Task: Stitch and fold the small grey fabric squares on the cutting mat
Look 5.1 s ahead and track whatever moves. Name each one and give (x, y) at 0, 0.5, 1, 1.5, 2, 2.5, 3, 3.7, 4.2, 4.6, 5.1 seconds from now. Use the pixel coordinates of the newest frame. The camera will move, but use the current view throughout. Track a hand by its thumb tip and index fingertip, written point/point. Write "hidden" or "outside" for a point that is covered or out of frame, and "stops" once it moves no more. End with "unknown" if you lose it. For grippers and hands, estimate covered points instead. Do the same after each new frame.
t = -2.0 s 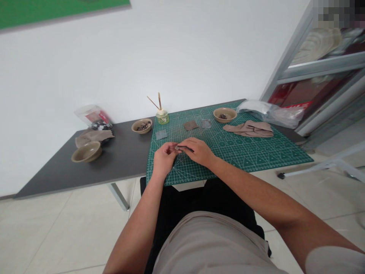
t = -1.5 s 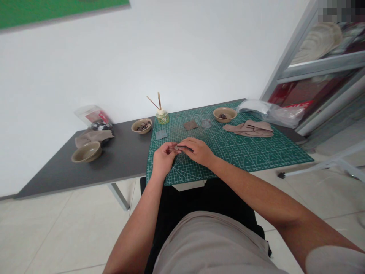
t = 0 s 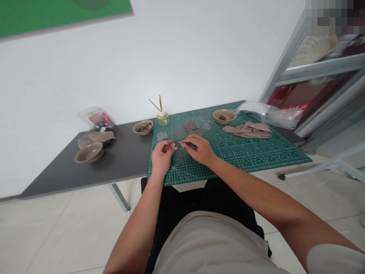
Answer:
small dark brown piece: (172, 145) (173, 145) (177, 148) (180, 150) stops
left hand: (176, 147)/(173, 143) (173, 143)/(172, 143) (180, 148)/(181, 144) (183, 150)/(184, 151) (185, 151)/(184, 147) stops
right hand: (185, 144)/(181, 144) (182, 145)/(180, 136) (184, 146)/(187, 143) (186, 148)/(187, 148) (186, 149)/(187, 148) stops

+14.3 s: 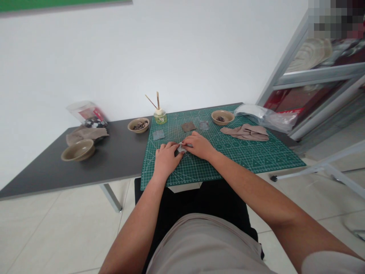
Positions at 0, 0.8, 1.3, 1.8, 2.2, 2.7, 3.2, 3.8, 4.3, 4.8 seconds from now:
small grey square: (182, 148) (181, 147) (186, 145) (188, 138) (190, 135) (185, 128) (177, 132) (179, 128) stops
small grey square: (159, 134) (159, 134) (159, 134) (159, 134) (159, 134) (159, 134) (159, 134) (155, 136) (154, 131) (188, 139)
small dark brown piece: (177, 152) (177, 152) (176, 151) (170, 150) (171, 150) (172, 150) (174, 150) (164, 148) (162, 147) (168, 146)
left hand: (182, 152)/(181, 146) (182, 152)/(181, 146) (180, 151)/(179, 149) (175, 149)/(174, 148) (175, 151)/(174, 148) (175, 151)/(175, 149) (176, 152)/(176, 150) (168, 148)/(168, 147) (167, 146)/(165, 145) (170, 146)/(168, 145)
right hand: (183, 147)/(183, 149) (184, 149)/(185, 150) (181, 150)/(181, 140) (188, 139)/(188, 137) (192, 139)/(190, 135) (186, 128)/(185, 128) (174, 135)/(176, 131) (153, 140)/(154, 133) (157, 128)/(160, 130) (189, 139)/(189, 137)

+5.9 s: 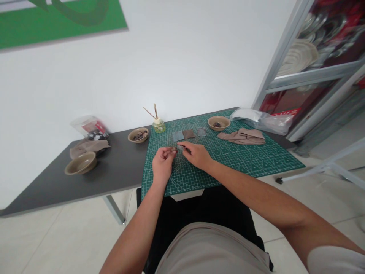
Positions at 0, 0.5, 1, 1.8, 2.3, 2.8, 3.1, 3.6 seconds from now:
small grey square: (181, 147) (175, 149) (172, 154) (171, 154) (172, 151) (175, 150) hidden hidden
left hand: (175, 151)/(173, 149) (174, 151)/(171, 148) (173, 154)/(172, 155) stops
right hand: (184, 150)/(177, 144) (178, 152)/(171, 146) (177, 155)/(168, 150) (176, 157)/(168, 150) (177, 155)/(169, 150) (179, 153)/(172, 147) (177, 156)/(169, 149) (177, 156)/(168, 150)

